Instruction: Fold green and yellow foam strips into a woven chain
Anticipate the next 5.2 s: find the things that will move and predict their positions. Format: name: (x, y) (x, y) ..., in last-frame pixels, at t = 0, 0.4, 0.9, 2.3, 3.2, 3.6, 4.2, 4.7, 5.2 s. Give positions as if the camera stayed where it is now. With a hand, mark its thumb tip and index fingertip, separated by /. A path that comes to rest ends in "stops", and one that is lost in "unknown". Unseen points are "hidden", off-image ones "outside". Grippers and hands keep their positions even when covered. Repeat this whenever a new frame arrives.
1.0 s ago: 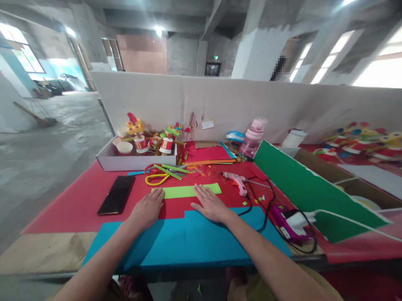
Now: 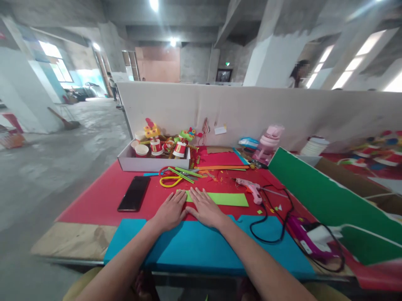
wide lime-green foam strip: (215, 198) (227, 193) stops
red-handled scissors: (177, 173) (177, 173) (177, 173) (175, 172) (153, 157) (182, 183) (212, 186) stops
left hand: (188, 209)/(188, 195) (168, 172)/(170, 172) (155, 167)/(156, 169) (169, 174)/(168, 172) (137, 153)/(137, 151) (168, 178)/(166, 178) (179, 176)/(178, 184) (177, 178)/(175, 179) (173, 185)/(177, 174)

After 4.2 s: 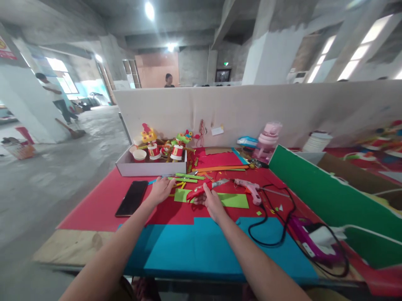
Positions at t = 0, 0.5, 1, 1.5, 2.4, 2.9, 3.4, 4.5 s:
wide lime-green foam strip: (212, 198) (212, 198) (212, 198) (212, 198) (212, 198) (212, 198) (212, 198) (200, 197)
red-handled scissors: (206, 188) (206, 187) (205, 188) (205, 189) (216, 187) (217, 188) (217, 187) (165, 181)
left hand: (174, 179)/(175, 187) (173, 182)/(172, 182) (170, 188)/(174, 177) (166, 180)/(172, 173) (150, 270)/outside unknown
right hand: (203, 182)/(199, 191) (203, 183)/(198, 192) (202, 183)/(198, 192) (201, 184)/(196, 193) (216, 179)/(213, 187) (216, 180)/(213, 187) (215, 180)/(210, 187) (195, 193)/(192, 191)

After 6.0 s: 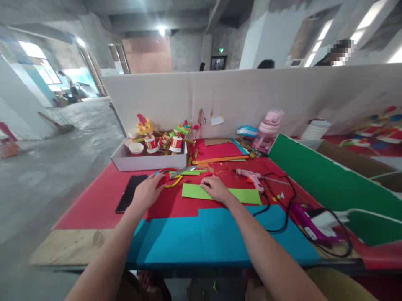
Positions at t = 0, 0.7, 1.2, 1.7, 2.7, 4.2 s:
red-handled scissors: (171, 175) (169, 193) stops
left hand: (165, 184)/(165, 177) (169, 193)/(172, 188) stops
right hand: (200, 185)/(202, 189) (201, 184)/(199, 184) (191, 196)/(184, 187) unknown

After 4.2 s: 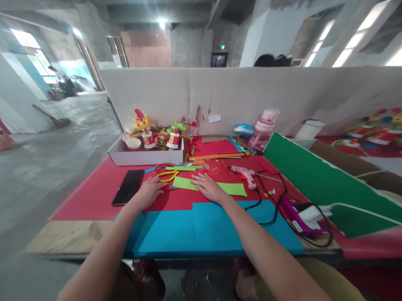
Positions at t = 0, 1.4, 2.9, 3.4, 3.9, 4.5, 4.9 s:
red-handled scissors: (164, 188) (170, 189) (181, 192) (183, 192) (187, 193) (190, 194) (193, 194)
left hand: (162, 189)/(168, 184) (167, 192)/(173, 186) (179, 194)/(184, 190) (183, 194)/(187, 192) (187, 195)/(190, 192) (188, 196)/(191, 192) (190, 196)/(193, 192)
right hand: (196, 185)/(188, 181) (194, 184)/(185, 180) (209, 186)/(200, 182) (209, 186)/(200, 182) (212, 186)/(199, 181) (220, 188)/(210, 184) (220, 187)/(210, 184)

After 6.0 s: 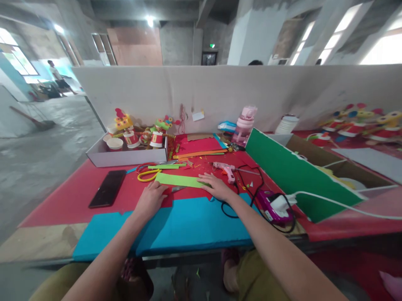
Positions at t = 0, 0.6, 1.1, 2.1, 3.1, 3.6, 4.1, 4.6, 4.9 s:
red-handled scissors: (167, 191) (170, 191) (172, 190) (177, 190) (187, 190) (190, 190) (193, 191) (196, 190) (197, 190)
left hand: (165, 194)/(169, 189) (167, 193)/(172, 188) (170, 192)/(174, 188) (177, 192)/(179, 188) (185, 192)/(187, 188) (188, 193)/(190, 189) (191, 193)/(194, 189) stops
right hand: (201, 187)/(196, 181) (205, 183)/(196, 181) (205, 183)/(196, 181) (205, 183)/(196, 181) (213, 187)/(196, 180) (213, 187)/(196, 180) (211, 185)/(197, 179) (220, 185)/(215, 184) (220, 185)/(214, 184)

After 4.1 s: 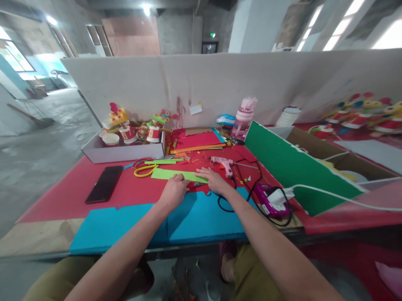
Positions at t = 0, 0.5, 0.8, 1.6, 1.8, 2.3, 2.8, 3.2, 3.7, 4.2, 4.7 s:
red-handled scissors: (189, 186) (191, 184) (193, 184) (197, 185) (199, 185) (192, 188) (138, 167) (146, 160) (140, 164) stops
left hand: (187, 188)/(190, 184) (188, 187)/(191, 184) (190, 187)/(192, 184) (195, 188)/(198, 184) (196, 188)/(198, 184) (189, 190)/(192, 185) (138, 171)/(141, 165) (147, 160)/(150, 158) (170, 176)/(172, 169) (170, 175)/(172, 171) (172, 170)/(173, 172)
right hand: (207, 179)/(193, 174) (216, 180)/(212, 178) (217, 179)/(211, 178) (217, 180)/(211, 178) (217, 180)/(211, 178) (217, 179)/(211, 178) (200, 186)/(198, 174) (198, 186)/(195, 174) (199, 174)/(197, 164) (184, 179)/(185, 165) (218, 187)/(217, 187)

